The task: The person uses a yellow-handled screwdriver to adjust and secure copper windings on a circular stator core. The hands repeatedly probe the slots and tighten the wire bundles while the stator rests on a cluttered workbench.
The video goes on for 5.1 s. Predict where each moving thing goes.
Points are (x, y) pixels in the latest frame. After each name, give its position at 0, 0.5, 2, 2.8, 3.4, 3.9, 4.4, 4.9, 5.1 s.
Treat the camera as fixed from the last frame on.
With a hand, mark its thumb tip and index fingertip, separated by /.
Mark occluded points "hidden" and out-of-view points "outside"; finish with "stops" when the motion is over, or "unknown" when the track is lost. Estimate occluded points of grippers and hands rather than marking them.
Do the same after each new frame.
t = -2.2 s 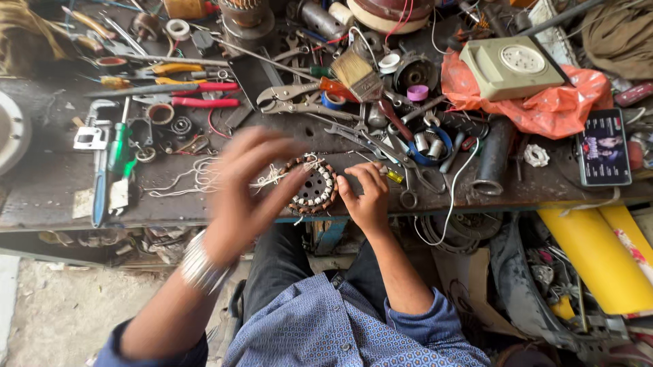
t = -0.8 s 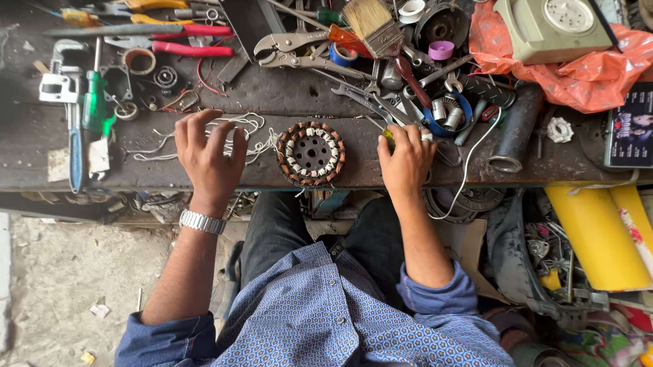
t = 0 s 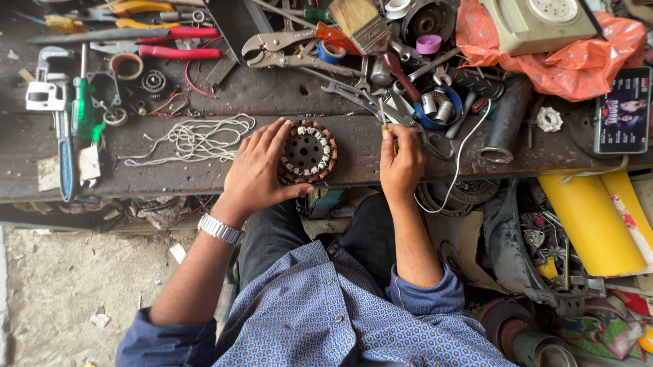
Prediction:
yellow-handled screwdriver: (388, 133) (378, 136) (341, 127) (343, 126) (345, 127) (345, 123) (340, 127) (345, 125) (347, 123)
left hand: (312, 190)/(288, 119) (316, 189)/(289, 133) (319, 188)/(286, 133) (321, 190)/(288, 134) (319, 189)/(288, 136) (320, 188)/(291, 135) (322, 186)/(293, 133) (312, 168)/(288, 131) (293, 138)/(290, 118)
right hand: (386, 129)/(391, 125) (371, 133)/(385, 131) (346, 126)/(347, 121) (340, 123)/(344, 121) (338, 123)/(345, 122) (335, 123)/(341, 121) (323, 130)/(326, 125) (331, 124)/(333, 121) (333, 121)/(334, 120)

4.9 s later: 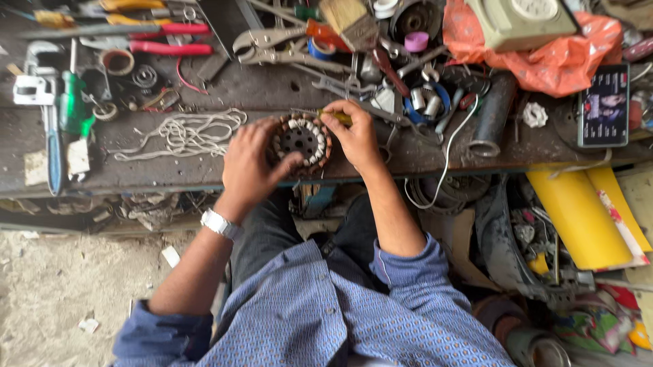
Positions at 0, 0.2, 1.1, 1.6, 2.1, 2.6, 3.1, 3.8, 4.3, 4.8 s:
yellow-handled screwdriver: (335, 116) (336, 114) (327, 140) (324, 139) (320, 135) (343, 138) (346, 148) (404, 125) (455, 132) (419, 110)
large metal scissors: (393, 116) (393, 116) (393, 116) (393, 116) (393, 116) (393, 116) (393, 116) (393, 116) (426, 100) (453, 105)
left hand: (303, 158)/(278, 121) (284, 129)/(281, 110) (282, 120)/(279, 115) (280, 121)/(280, 115) (281, 121)/(280, 116) (285, 126)/(284, 122) (290, 125)/(291, 122) (233, 127)/(225, 128) stops
right hand: (321, 117)/(323, 114) (323, 114)/(325, 113) (318, 127)/(328, 138) (303, 148)/(308, 137) (309, 150)/(308, 127) (350, 135)/(351, 125) (332, 138)/(341, 133) (381, 137)/(409, 124) (443, 132)/(455, 134) (409, 117)/(418, 107)

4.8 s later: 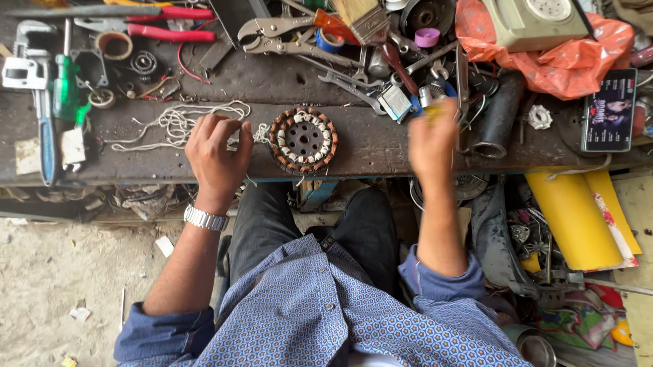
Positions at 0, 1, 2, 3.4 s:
yellow-handled screwdriver: (431, 112) (352, 100) (345, 123) (350, 72)
left hand: (245, 124)/(239, 128) (254, 125)/(244, 130) (253, 142)/(234, 152) (310, 163)/(295, 90)
right hand: (420, 119)/(429, 109) (342, 112)/(347, 88) (335, 131)/(336, 115) (333, 70)/(323, 82)

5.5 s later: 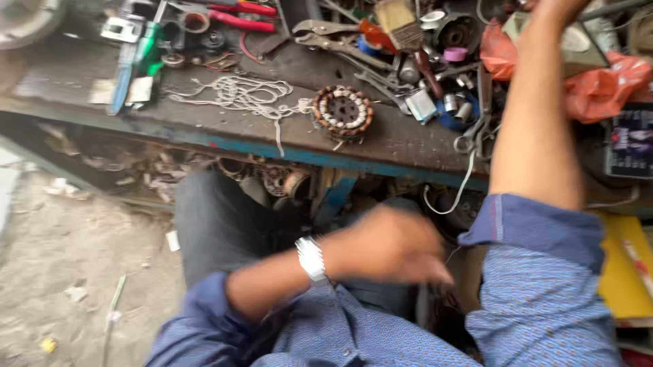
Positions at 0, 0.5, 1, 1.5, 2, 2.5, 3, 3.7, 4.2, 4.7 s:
yellow-handled screwdriver: hidden outside (423, 8) (398, 10) (389, 33) (375, 81) (383, 60) (391, 29) (385, 31) (383, 34)

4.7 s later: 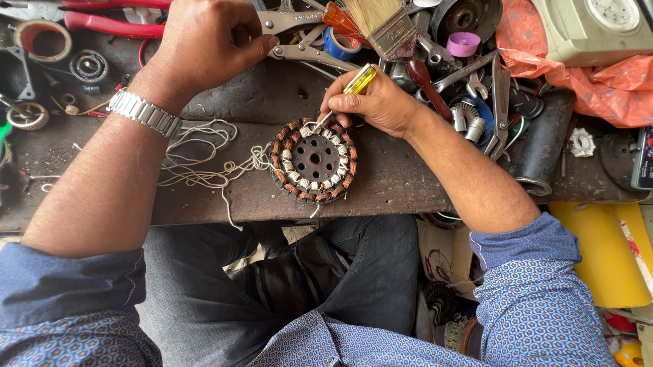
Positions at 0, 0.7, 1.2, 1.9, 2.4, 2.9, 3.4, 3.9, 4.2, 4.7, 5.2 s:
yellow-handled screwdriver: (352, 89) (362, 129) (365, 142) (380, 132) (391, 138) (401, 137) (375, 177) (360, 178) (358, 178) (351, 166) (357, 158)
paintbrush with red-brown handle: (395, 38) (395, 38) (395, 38) (395, 38) (401, 38) (410, 39) stops
left hand: (266, 43)/(249, 45) (268, 45)/(249, 42) (265, 42)/(250, 40) (298, 80)/(281, 70) (306, 103)/(305, 95) (329, 121)/(327, 114) (316, 145)/(326, 132) (312, 137)/(316, 129) (314, 137)/(318, 129) stops
right hand: (334, 102)/(328, 107) (347, 140)/(339, 144) (356, 150)/(344, 150) (365, 116)/(356, 112) (394, 128)/(384, 122) (412, 146)/(393, 139) (367, 173)/(371, 153) (349, 177)/(354, 158) (348, 175)/(352, 159) (352, 173)/(349, 154) (352, 159)/(361, 145)

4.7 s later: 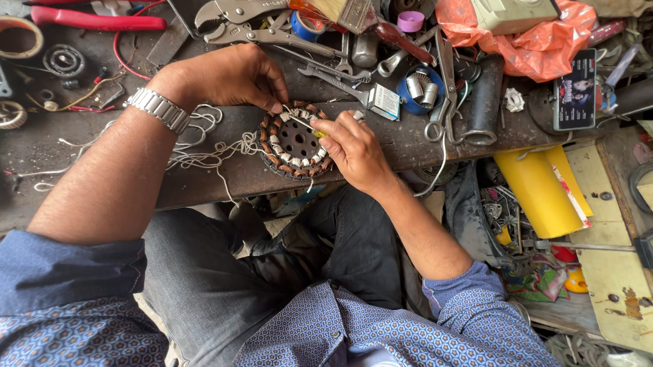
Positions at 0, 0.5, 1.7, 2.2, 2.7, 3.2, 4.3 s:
yellow-handled screwdriver: (318, 133) (323, 126) (316, 131) (315, 131) (316, 130) (328, 120) (346, 4)
right hand: (320, 139)/(315, 121) (318, 127)/(324, 114) (302, 124)/(312, 121) (306, 128)/(312, 121) (302, 126)/(309, 119) (313, 110)/(315, 109) outside

